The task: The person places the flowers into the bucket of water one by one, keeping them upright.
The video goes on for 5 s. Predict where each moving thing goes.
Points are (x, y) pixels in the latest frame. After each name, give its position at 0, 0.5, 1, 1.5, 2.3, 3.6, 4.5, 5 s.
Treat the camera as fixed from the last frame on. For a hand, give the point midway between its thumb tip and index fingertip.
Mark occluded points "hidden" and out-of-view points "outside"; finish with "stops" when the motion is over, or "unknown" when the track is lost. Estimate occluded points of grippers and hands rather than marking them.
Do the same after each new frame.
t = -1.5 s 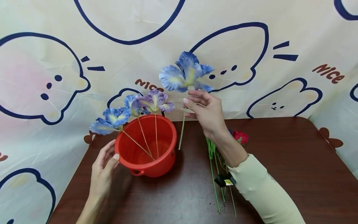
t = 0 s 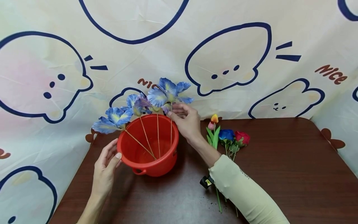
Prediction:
blue artificial iris: (171, 98) (170, 102) (177, 116) stops
blue artificial rose: (226, 142) (226, 142) (226, 142) (226, 142) (226, 142) (226, 142) (225, 141) (229, 130)
right hand: (166, 109) (165, 115) (175, 127) (188, 127) (214, 131) (222, 149) (218, 151) (224, 141)

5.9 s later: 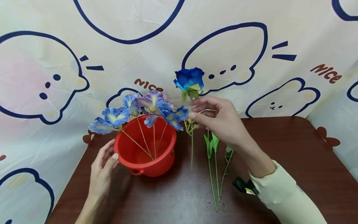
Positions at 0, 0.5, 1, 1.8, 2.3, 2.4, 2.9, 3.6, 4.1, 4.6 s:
blue artificial rose: (191, 94) (173, 76) (145, 65) (133, 90) (134, 101) (133, 103) (132, 110) (133, 113) stops
right hand: (187, 110) (169, 94) (143, 85) (130, 104) (133, 114) (132, 116) (131, 121) (132, 125) (134, 121) (147, 115)

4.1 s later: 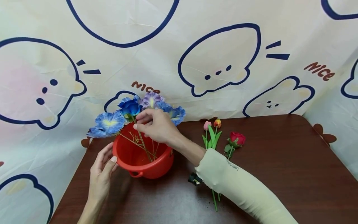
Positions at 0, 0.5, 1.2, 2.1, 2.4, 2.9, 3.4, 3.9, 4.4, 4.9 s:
red artificial rose: (233, 145) (233, 145) (233, 145) (233, 145) (233, 145) (233, 145) (231, 143) (228, 140) (224, 127) (220, 113)
right hand: (132, 123) (144, 116) (193, 116) (226, 128) (229, 137) (229, 149) (225, 151) (226, 148) (225, 135) (219, 123)

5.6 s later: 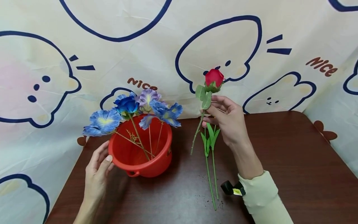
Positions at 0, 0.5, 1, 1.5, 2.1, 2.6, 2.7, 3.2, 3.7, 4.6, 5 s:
red artificial rose: (209, 93) (193, 92) (160, 91) (146, 87) (140, 102) (141, 107) (141, 107) (141, 110) (140, 113) (143, 118) (143, 118)
right hand: (203, 101) (188, 102) (159, 102) (145, 97) (141, 110) (141, 115) (141, 116) (141, 119) (141, 124) (177, 118) (195, 119)

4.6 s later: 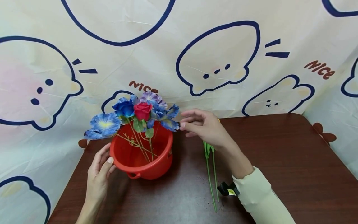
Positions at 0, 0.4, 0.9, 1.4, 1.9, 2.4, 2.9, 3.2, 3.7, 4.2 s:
yellow-orange artificial tulip: (213, 147) (213, 147) (213, 147) (213, 147) (213, 147) (213, 147) (213, 142) (214, 142) (215, 131) (207, 120)
right hand: (178, 120) (196, 121) (211, 124) (218, 129) (219, 137) (213, 145) (209, 151) (210, 151) (211, 140) (203, 132)

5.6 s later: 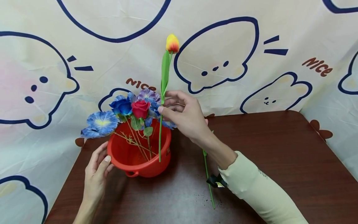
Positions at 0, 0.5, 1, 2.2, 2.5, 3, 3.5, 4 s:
yellow-orange artificial tulip: (163, 95) (161, 94) (158, 104) (162, 115) (166, 117) (167, 126) (164, 130) (164, 130)
right hand: (157, 101) (156, 98) (154, 110) (157, 118) (160, 117) (168, 119) (177, 127) (194, 132)

